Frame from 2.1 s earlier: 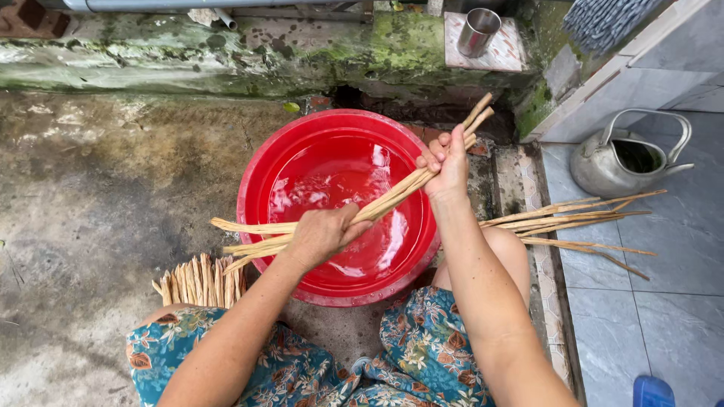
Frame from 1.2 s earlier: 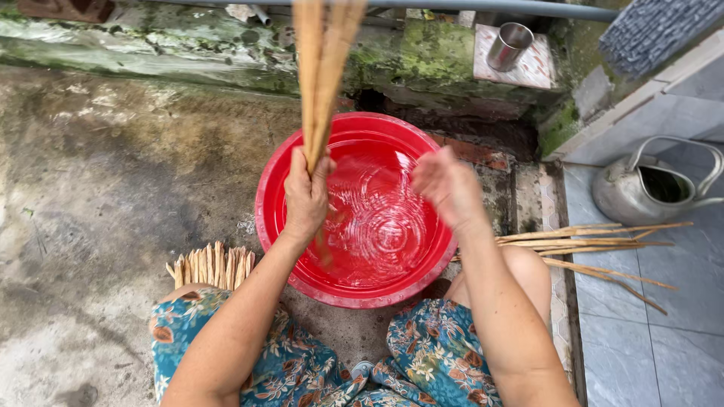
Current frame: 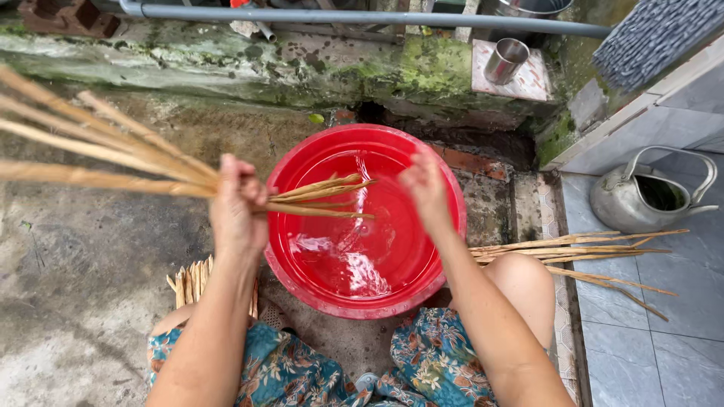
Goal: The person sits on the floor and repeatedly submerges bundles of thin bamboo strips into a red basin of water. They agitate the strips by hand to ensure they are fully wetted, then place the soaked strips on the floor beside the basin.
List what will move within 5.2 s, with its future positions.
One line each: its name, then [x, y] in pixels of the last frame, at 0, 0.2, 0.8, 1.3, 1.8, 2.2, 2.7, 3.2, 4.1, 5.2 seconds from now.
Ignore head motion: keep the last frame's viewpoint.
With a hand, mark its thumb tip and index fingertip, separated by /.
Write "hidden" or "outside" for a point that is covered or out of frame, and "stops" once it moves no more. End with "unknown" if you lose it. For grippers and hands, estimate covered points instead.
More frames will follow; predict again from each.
bundle of thin bamboo strips: [198, 181] [254, 169] [349, 160] [379, 202] [376, 214] [344, 203] [325, 188] [353, 195] [342, 189] [340, 217]
left hand: [227, 155]/[249, 177] [308, 166]/[318, 183] [330, 186]/[311, 169] [304, 195]/[303, 182] [330, 210]/[335, 202] [360, 212]/[363, 231] [283, 147]/[297, 154] [373, 198]/[376, 214] [361, 192]/[367, 195] [350, 229]/[353, 230]
right hand: [405, 172]/[423, 145] [328, 255]/[335, 200] [360, 216]/[362, 204] [404, 239]/[411, 236] [397, 271]/[394, 265] [342, 229]/[340, 241] [383, 229]/[389, 226] [360, 225]/[359, 228] [356, 216]/[356, 228] [460, 140]/[437, 149]

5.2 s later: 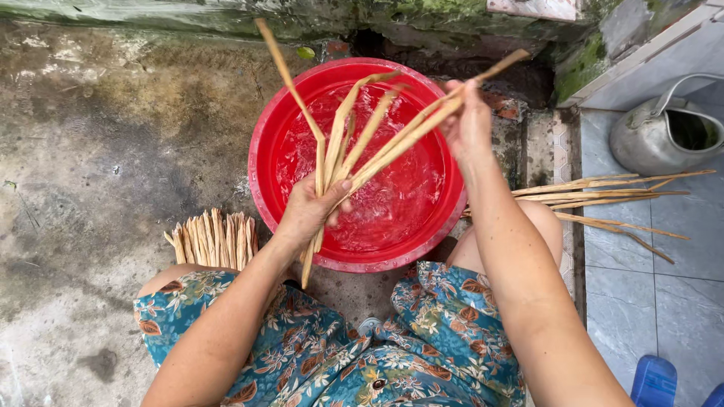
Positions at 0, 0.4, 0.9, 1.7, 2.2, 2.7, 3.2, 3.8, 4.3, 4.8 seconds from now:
bundle of thin bamboo strips: [337, 170] [340, 163] [341, 153] [357, 119] [387, 139] [342, 116] [376, 175] [371, 146] [396, 160] [381, 154]
left hand: [349, 183]/[351, 183] [358, 169]/[360, 169] [356, 168]/[362, 172] [375, 142]/[372, 128] [401, 155]/[400, 150] [353, 140]/[361, 135] [380, 189]/[385, 194] [367, 177]/[376, 184] [381, 194]/[385, 203] [360, 183]/[366, 184]
right hand: [471, 76]/[444, 87] [369, 136]/[367, 140] [376, 143]/[363, 156] [427, 104]/[422, 99] [407, 117]/[398, 124] [488, 68]/[452, 84] [436, 99]/[425, 108] [372, 146]/[367, 148] [430, 105]/[422, 110] [391, 123]/[383, 126]

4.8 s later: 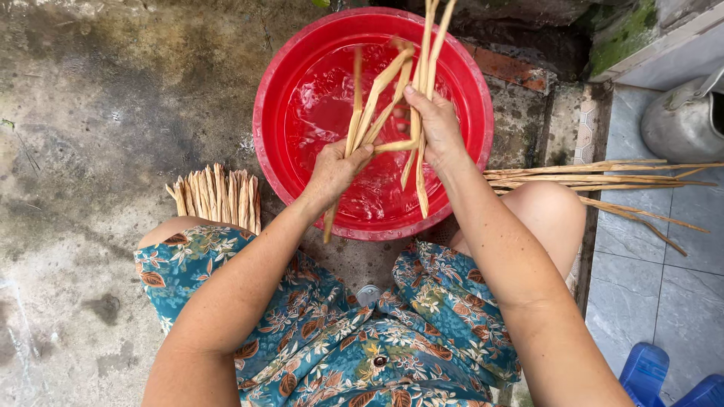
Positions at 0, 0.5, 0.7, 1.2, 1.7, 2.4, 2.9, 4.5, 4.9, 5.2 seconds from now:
bundle of thin bamboo strips: [394, 119] [384, 116] [381, 116] [344, 122] [359, 154] [385, 139] [368, 142] hidden [632, 182] [586, 193]
left hand: [369, 149]/[375, 151] [374, 131]/[371, 116] [396, 135]/[392, 135] [357, 157]/[349, 145] [355, 200]/[336, 191] [375, 140]/[374, 142] [348, 196]/[349, 174] [299, 67]/[307, 58] [289, 79]/[291, 64] [203, 35]/[196, 12]
right hand: [408, 85]/[398, 88] [400, 90]/[396, 91] [388, 101]/[380, 106] [398, 152]/[399, 143] [402, 171]/[405, 173] [432, 115]/[422, 117] [352, 174]/[359, 176] unknown

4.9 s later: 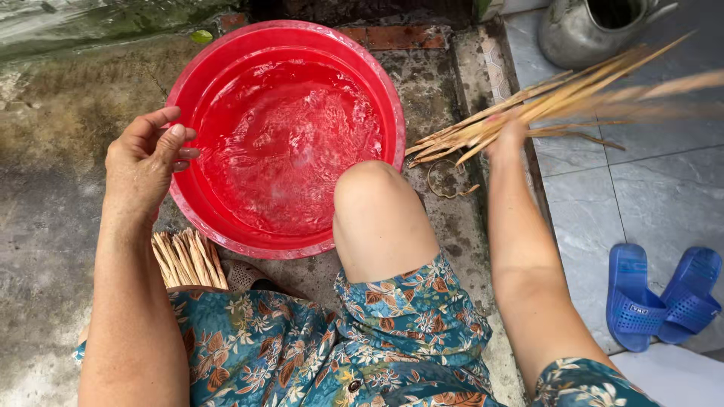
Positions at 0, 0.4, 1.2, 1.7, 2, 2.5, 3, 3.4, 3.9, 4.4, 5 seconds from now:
bundle of thin bamboo strips: [554, 102] [519, 127] hidden hidden hidden hidden hidden hidden hidden hidden hidden
bundle of thin bamboo strips: hidden hidden hidden [161, 328] [123, 339] [91, 241] [224, 113] [284, 137] [292, 167] [286, 119] [284, 72]
left hand: [180, 128]/[178, 112] [71, 117]/[56, 98] [221, 310]/[174, 329] [195, 323]/[179, 333] [149, 333]/[146, 336] [147, 216]/[143, 204] [228, 161]/[212, 109] [251, 184]/[241, 146] [277, 198]/[282, 159] [278, 128]/[276, 112] [283, 110]/[279, 107]
right hand: [515, 98]/[519, 97] [445, 132]/[449, 138] [357, 63]/[349, 51] [370, 88]/[367, 74] [362, 91]/[358, 77] [297, 165]/[267, 82] [306, 149]/[312, 141] [323, 186]/[323, 169] [330, 202]/[327, 198] [309, 134]/[318, 120] [301, 99]/[299, 116]

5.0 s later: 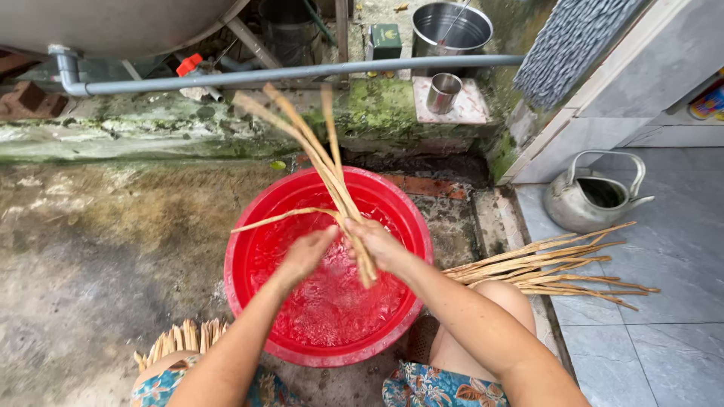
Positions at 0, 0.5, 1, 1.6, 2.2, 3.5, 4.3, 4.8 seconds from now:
bundle of thin bamboo strips: [339, 198] [331, 213] [362, 245] [357, 235] [332, 200] [321, 229] [335, 250] [313, 258]
left hand: [334, 226]/[327, 223] [340, 233]/[345, 253] [339, 297]/[346, 300] [349, 275]/[356, 283] [341, 240]/[337, 229] [309, 271]/[306, 250] [342, 283]/[340, 286] [304, 284]/[303, 282]
right hand: [348, 219]/[343, 232] [322, 227]/[322, 243] [391, 177]/[378, 188] [378, 185]/[369, 194] [349, 205]/[350, 199] [438, 160]/[448, 158] [332, 233]/[333, 244] [420, 187]/[399, 194]

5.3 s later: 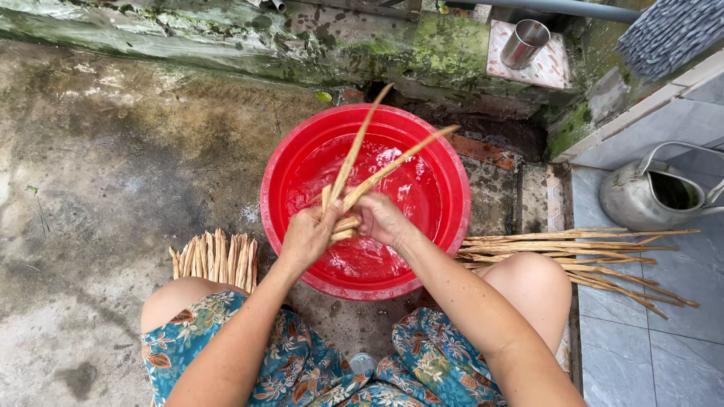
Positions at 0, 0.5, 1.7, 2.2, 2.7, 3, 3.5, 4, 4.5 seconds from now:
bundle of thin bamboo strips: [348, 194] [384, 209] [388, 214] [307, 166] [385, 186] [401, 208] [359, 189] [411, 208] [343, 204]
left hand: [339, 205]/[341, 223] [369, 237]/[365, 233] [361, 246]/[363, 220] [280, 185]/[286, 187] [378, 238]/[372, 242] [356, 250]/[358, 247] [355, 219]/[357, 242] [373, 249]/[377, 239] [365, 226]/[368, 247]
right hand: [349, 195]/[339, 201] [393, 167]/[382, 168] [428, 142]/[417, 139] [415, 155]/[415, 160] [386, 173]/[380, 172] [455, 148]/[443, 149] [338, 195]/[332, 188] [463, 150]/[452, 155] [344, 208]/[345, 202]

